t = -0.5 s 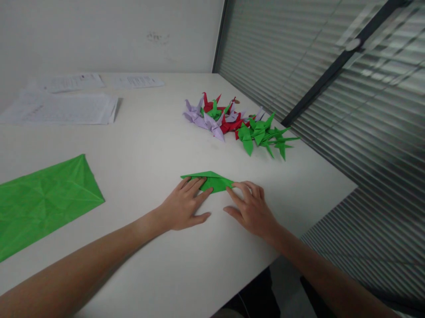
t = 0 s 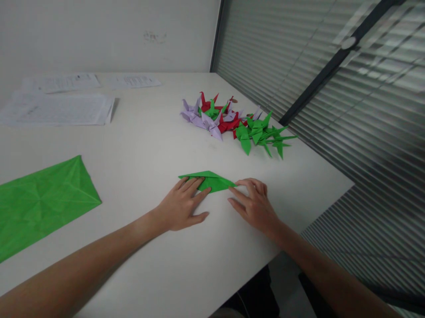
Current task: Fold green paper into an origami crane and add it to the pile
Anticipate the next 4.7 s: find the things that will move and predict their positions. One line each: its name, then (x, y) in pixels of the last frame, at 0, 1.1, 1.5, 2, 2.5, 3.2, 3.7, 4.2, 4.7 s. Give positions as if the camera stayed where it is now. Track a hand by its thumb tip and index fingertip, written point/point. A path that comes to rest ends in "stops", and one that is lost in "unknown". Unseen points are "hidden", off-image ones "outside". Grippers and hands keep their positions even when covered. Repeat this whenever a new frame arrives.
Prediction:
folded green origami paper: (209, 181) (201, 178) (194, 178) (196, 177) (194, 177) (195, 177) (194, 176) (204, 180) (203, 180)
left hand: (207, 214)/(211, 189) (212, 222)/(216, 195) (212, 222)/(212, 194) (213, 226)/(212, 196) (214, 224)/(214, 196) (214, 224)/(214, 196) (213, 224)/(213, 196) (210, 223)/(214, 193) (210, 220)/(214, 194)
right hand: (231, 198)/(229, 189) (225, 188)/(223, 184) (220, 194)/(218, 193) (217, 193)/(218, 194) (221, 194)/(218, 187) (229, 202)/(217, 199) (223, 204)/(212, 197) (218, 205)/(213, 195) (230, 189)/(223, 190)

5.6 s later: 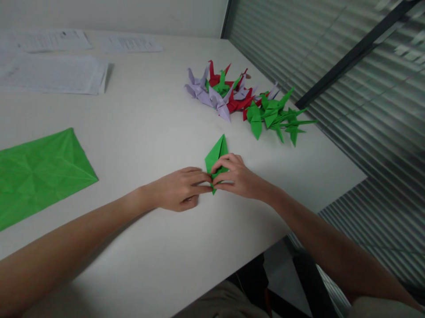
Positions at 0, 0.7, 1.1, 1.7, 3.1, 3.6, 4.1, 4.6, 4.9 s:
folded green origami paper: (216, 162) (217, 160) (217, 162) (218, 162) (210, 177) (209, 184) (209, 186) (210, 191) (210, 191)
left hand: (198, 197)/(216, 195) (201, 202)/(220, 196) (195, 200)/(220, 193) (201, 202)/(218, 195) (207, 191)/(213, 181) (207, 193)/(212, 175) (208, 192)/(211, 168) (206, 193)/(207, 173) (205, 192)/(207, 173)
right hand: (214, 187)/(214, 188) (213, 188)/(215, 186) (212, 187)/(214, 184) (214, 181)/(215, 161) (215, 202)/(209, 183) (212, 210)/(210, 189) (209, 206)/(207, 177) (209, 215)/(207, 184) (210, 214)/(207, 184)

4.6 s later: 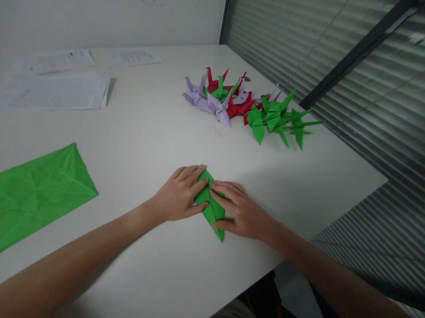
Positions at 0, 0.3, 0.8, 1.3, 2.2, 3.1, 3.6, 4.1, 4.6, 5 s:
folded green origami paper: (211, 202) (211, 202) (210, 201) (210, 202) (211, 202) (211, 200) (206, 191) (216, 183) (206, 184) (205, 186)
left hand: (207, 204)/(208, 182) (206, 203)/(208, 182) (208, 200)/(210, 181) (217, 218)/(214, 178) (219, 222)/(220, 180) (218, 219)/(221, 181) (205, 207)/(216, 180) (215, 205)/(223, 191) (201, 191)/(209, 177) (200, 194)/(209, 176)
right hand: (211, 229)/(207, 195) (211, 227)/(207, 195) (214, 216)/(207, 193) (217, 211)/(208, 191) (222, 208)/(209, 188) (236, 206)/(220, 197) (222, 191)/(215, 191) (222, 187)/(224, 191) (215, 174)/(211, 162) (216, 185)/(205, 176)

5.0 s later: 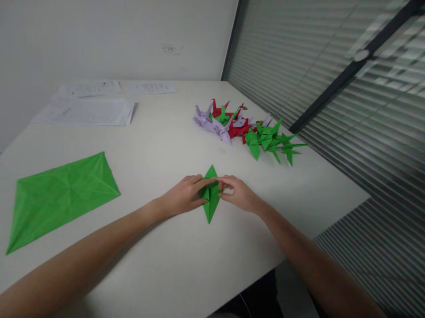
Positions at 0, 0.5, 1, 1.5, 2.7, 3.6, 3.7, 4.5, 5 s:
folded green origami paper: (211, 193) (212, 197) (213, 197) (212, 197) (209, 202) (213, 183) (212, 184) (205, 183) (203, 188)
left hand: (206, 200)/(215, 184) (203, 211)/(195, 210) (205, 213)/(200, 214) (200, 208)/(212, 199) (203, 188)/(196, 198) (206, 199)/(203, 202) (206, 199)/(204, 202) (205, 197)/(208, 196) (211, 203)/(206, 205)
right hand: (220, 193)/(210, 185) (231, 202)/(222, 202) (223, 220)/(220, 203) (225, 204)/(221, 204) (207, 184)/(217, 192) (222, 173)/(221, 174) (224, 174)/(222, 174) (225, 199)/(219, 195) (223, 204)/(219, 204)

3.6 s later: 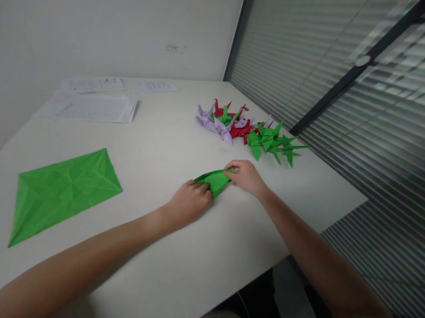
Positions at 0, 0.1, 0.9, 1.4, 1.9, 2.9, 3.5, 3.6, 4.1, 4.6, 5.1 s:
folded green origami paper: (214, 182) (213, 183) (206, 182) (204, 186) (203, 188) (202, 187) (214, 190) (215, 190) (224, 185) (225, 195) (219, 199)
left hand: (207, 197)/(204, 201) (206, 197)/(205, 201) (206, 196)/(209, 195) (212, 201)/(207, 203) (213, 195)/(204, 200) (212, 193)/(205, 194) (214, 210)/(222, 203) (213, 214)/(222, 203) (217, 208)/(226, 188) (215, 203)/(213, 201) (216, 218)/(212, 217)
right hand: (223, 173)/(222, 173) (225, 173)/(223, 174) (225, 198)/(220, 194) (223, 203)/(220, 203) (223, 197)/(223, 199) (226, 196)/(227, 199) (237, 193)/(237, 195) (238, 192)/(239, 195) (242, 184)/(244, 186) (210, 179)/(215, 179) (219, 194)/(222, 196)

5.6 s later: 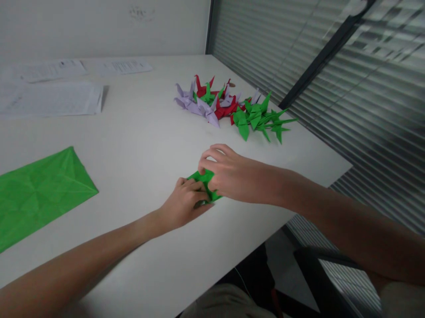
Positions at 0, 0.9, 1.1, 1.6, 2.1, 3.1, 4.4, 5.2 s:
folded green origami paper: (207, 185) (209, 186) (209, 188) (209, 187) (211, 186) (211, 185) (196, 174) (186, 179)
left hand: (212, 205)/(209, 204) (206, 198)/(200, 202) (208, 198)/(202, 199) (208, 196)/(210, 192) (204, 205)/(212, 202) (217, 223)/(219, 202) (207, 201)/(213, 189) (200, 191)/(205, 187)
right hand: (213, 184)/(216, 188) (216, 190)/(220, 192) (214, 188)/(220, 190) (218, 193)/(222, 195) (223, 188)/(228, 187) (225, 190)/(227, 188) (227, 196)/(218, 188) (215, 189)/(215, 191)

